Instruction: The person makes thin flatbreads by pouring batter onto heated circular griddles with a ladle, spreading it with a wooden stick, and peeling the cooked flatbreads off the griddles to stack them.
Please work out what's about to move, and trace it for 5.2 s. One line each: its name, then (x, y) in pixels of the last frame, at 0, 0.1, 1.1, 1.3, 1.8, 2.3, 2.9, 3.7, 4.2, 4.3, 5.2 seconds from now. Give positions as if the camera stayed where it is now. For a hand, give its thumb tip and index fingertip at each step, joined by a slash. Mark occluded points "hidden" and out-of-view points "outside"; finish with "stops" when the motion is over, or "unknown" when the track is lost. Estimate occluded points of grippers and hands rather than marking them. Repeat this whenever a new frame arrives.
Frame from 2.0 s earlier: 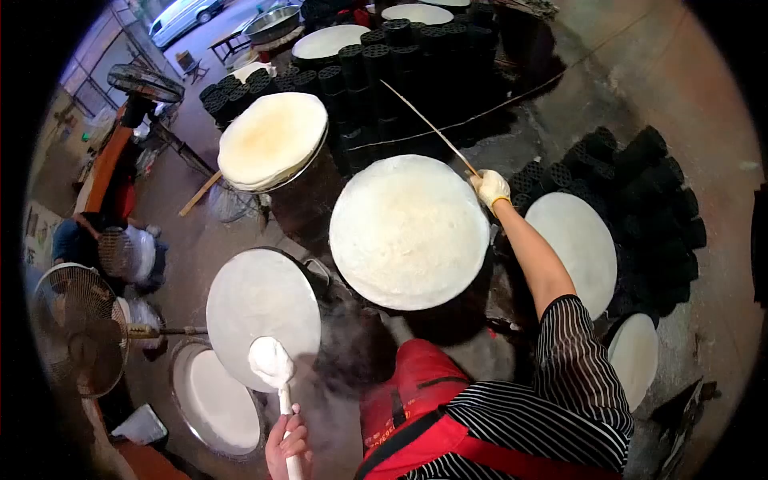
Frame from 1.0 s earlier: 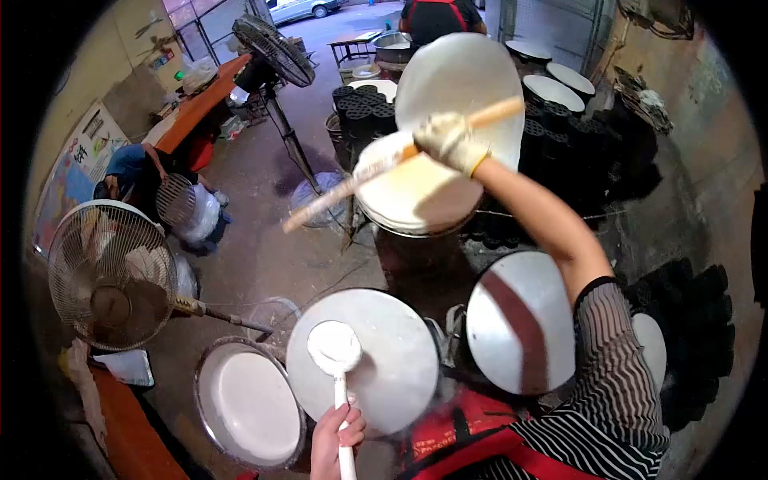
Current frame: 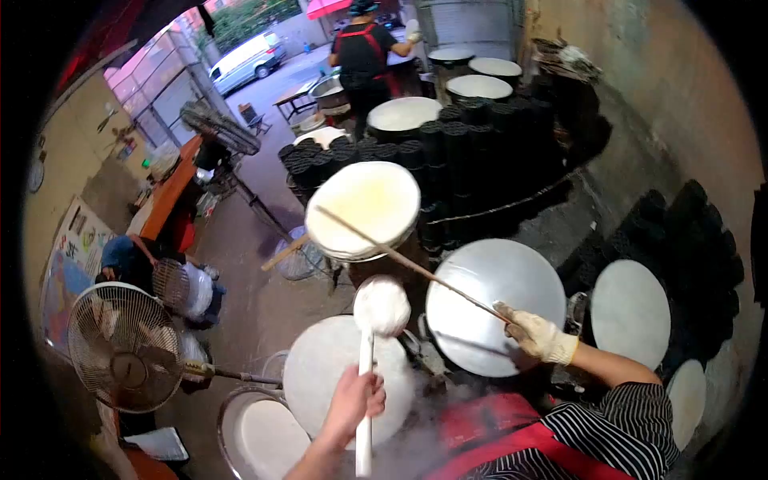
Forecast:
metal ladle with white handle: (367, 348) (448, 324) (528, 247) (476, 342) (425, 420) (433, 426) (477, 440) (477, 454) (422, 448) (405, 461) outside
long flat wooden stick: (438, 280) (485, 307) (562, 319) (542, 335) (556, 336) (557, 365) (572, 324) (550, 341) (567, 415) (534, 392) (469, 392)
left hand: (374, 374)/(374, 371) (453, 348)/(443, 338) (537, 267)/(532, 262) (474, 362)/(472, 349) (426, 435)/(441, 448) (449, 438)/(459, 443) (473, 452)/(493, 444) (484, 461)/(492, 458) (413, 457)/(433, 461) (395, 470)/(417, 473) outside
right hand: (513, 328)/(499, 307) (566, 338)/(552, 318) (559, 337)/(558, 329) (529, 353)/(540, 341) (552, 348)/(552, 339) (548, 347)/(543, 342) (576, 326)/(563, 314) (585, 345)/(571, 342) (574, 431)/(565, 421) (522, 427)/(516, 416) (469, 398)/(472, 379)

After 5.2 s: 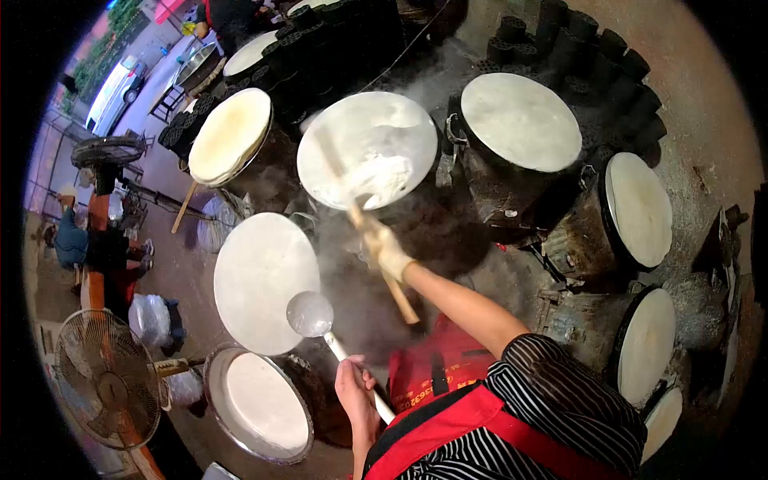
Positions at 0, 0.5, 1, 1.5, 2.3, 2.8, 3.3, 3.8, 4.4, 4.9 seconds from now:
metal ladle with white handle: (336, 348) (373, 284) (401, 250) (381, 247) (385, 252) (365, 191) (344, 217) (361, 279) (559, 227) (597, 220)
long flat wooden stick: (362, 226) (416, 208) (445, 189) (416, 133) (433, 145) (449, 169) (432, 176) (415, 258) (614, 163) hidden
thin round flatbread: (638, 209) (638, 209) (638, 209) (638, 209) (638, 209) (638, 209) (638, 209) (638, 209) (623, 211) (725, 286)
left hand: (345, 360)/(359, 360) (385, 297)/(398, 297) (415, 261)/(428, 259) (386, 263)/(383, 259) (399, 264)/(404, 265) (379, 197)/(379, 198) (347, 224)/(354, 223) (365, 290)/(372, 294) (547, 244)/(555, 250) (589, 225)/(594, 232)
right hand: (362, 230)/(361, 214) (421, 212)/(410, 207) (473, 195)/(461, 196) (436, 148)/(434, 142) (431, 152)/(430, 147) (460, 188)/(457, 179) (444, 191)/(438, 180) (440, 289)/(435, 264) (618, 187)/(623, 188) unknown

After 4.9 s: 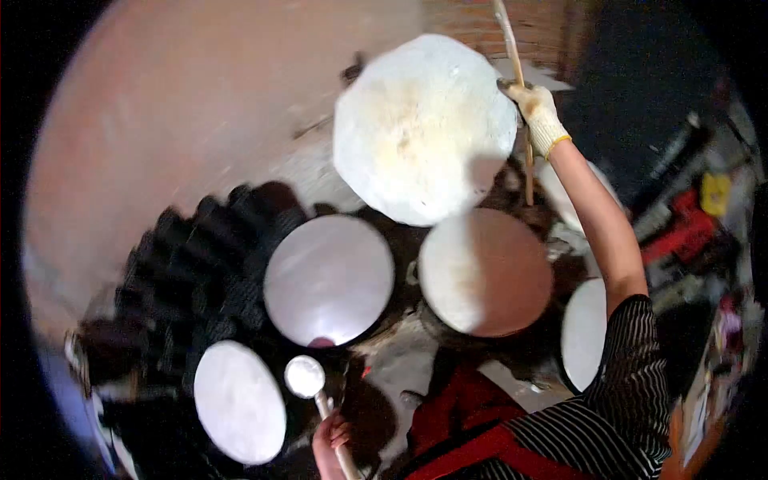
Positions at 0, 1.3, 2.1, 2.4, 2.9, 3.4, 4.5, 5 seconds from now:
metal ladle with white handle: (323, 406) outside outside outside hidden hidden (342, 279) (306, 243)
long flat wooden stick: (521, 90) (472, 335) outside outside hidden hidden (417, 269) (381, 267)
thin round flatbread: (425, 130) (579, 195) stops
left hand: (327, 418)/(333, 412) outside outside outside unknown
right hand: (502, 85)/(507, 98) (495, 372)/(491, 364) outside outside unknown

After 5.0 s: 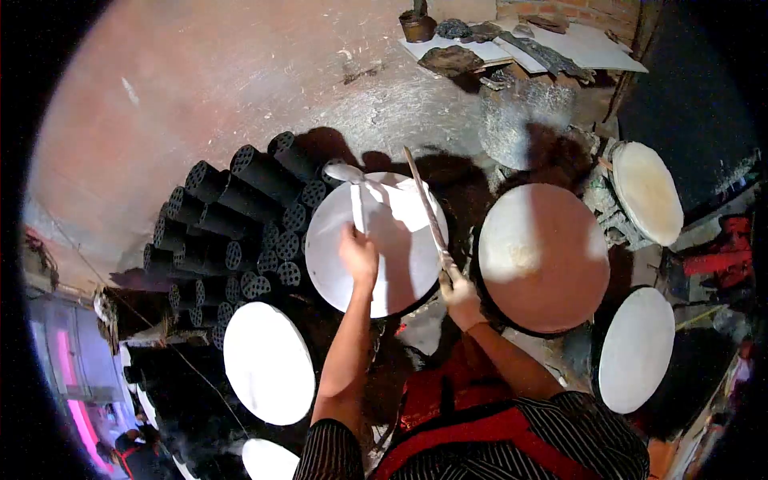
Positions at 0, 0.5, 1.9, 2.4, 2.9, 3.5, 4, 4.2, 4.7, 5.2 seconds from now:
metal ladle with white handle: (356, 206) (298, 275) (325, 380) (342, 390) (353, 399) (322, 416) (307, 460) (306, 464) (318, 450) (350, 433)
long flat wooden stick: (438, 240) (408, 263) (391, 257) (393, 243) (429, 274) (445, 324) (348, 337) (322, 318) (374, 329) (405, 325)
left hand: (363, 238)/(362, 229) (307, 281)/(309, 283) (346, 386)/(348, 389) (366, 393)/(371, 388) (377, 401)/(375, 396) (340, 430)/(344, 427) (326, 468)/(326, 459) (325, 472)/(324, 463) (339, 462)/(340, 455) (373, 445)/(376, 439)
right hand: (443, 277)/(448, 262) (405, 286)/(410, 272) (418, 275)/(403, 263) (431, 252)/(412, 246) (472, 277)/(452, 269) (454, 358)/(448, 349) (347, 353)/(344, 342) (320, 324)/(325, 313) (371, 334)/(368, 326) (412, 340)/(409, 337)

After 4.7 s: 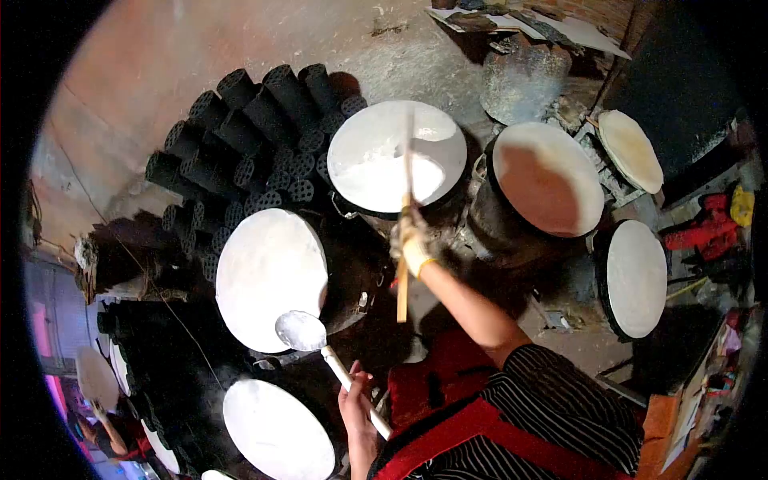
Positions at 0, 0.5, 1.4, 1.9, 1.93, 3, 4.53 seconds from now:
metal ladle with white handle: (334, 362) (385, 316) (417, 264) (411, 263) (410, 263) (379, 270) (594, 207)
long flat wooden stick: (407, 210) (435, 212) (428, 189) (466, 166) (462, 169) (447, 212) (688, 161)
thin round flatbread: (547, 179) (547, 179) (547, 179) (547, 179) (547, 179) (547, 179) (648, 121)
left hand: (360, 376)/(361, 369) (414, 329)/(414, 325) (437, 277)/(436, 277) (428, 278)/(425, 282) (425, 275)/(423, 279) (382, 275)/(384, 278) (612, 235)/(589, 226)
right hand: (404, 214)/(399, 210) (442, 226)/(437, 226) (439, 206)/(431, 196) (465, 177)/(462, 168) (466, 184)/(461, 175) (473, 236)/(465, 222) (681, 155)/(677, 157)

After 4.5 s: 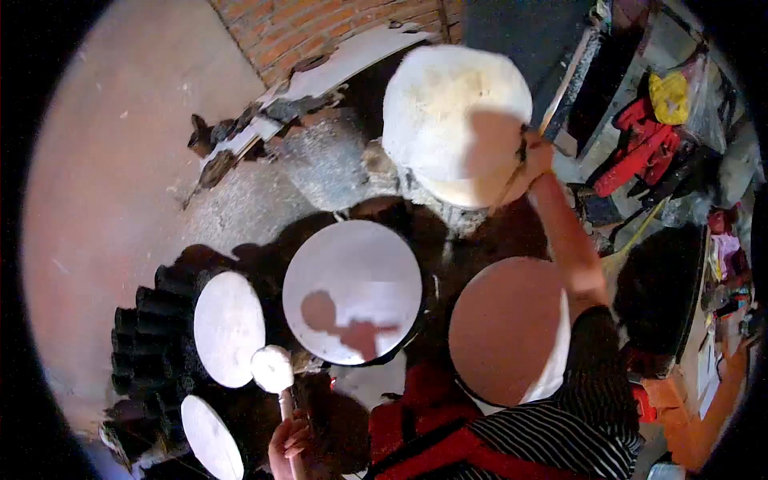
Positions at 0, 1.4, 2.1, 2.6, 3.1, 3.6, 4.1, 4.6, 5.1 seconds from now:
metal ladle with white handle: (286, 403) (294, 270) (277, 400) (304, 439) (324, 450) (337, 464) (335, 457) (301, 463) outside
long flat wooden stick: (540, 132) (387, 310) (359, 323) (367, 331) (369, 321) (381, 308) (424, 329) (421, 391) (306, 364)
thin round flatbread: (457, 118) (468, 159) stops
left hand: (293, 438)/(289, 421) (292, 297)/(289, 290) (282, 404)/(285, 411) (312, 434)/(313, 438) (331, 446)/(335, 447) (341, 459)/(347, 455) (339, 453)/(345, 455) (313, 464)/(315, 465) outside
right hand: (524, 132)/(520, 138) (387, 348)/(394, 329) (370, 341)/(366, 330) (381, 348)/(374, 336) (394, 333)/(384, 326) (410, 312)/(399, 309) (439, 339)/(430, 330) (428, 416)/(424, 403) (308, 374)/(306, 367)

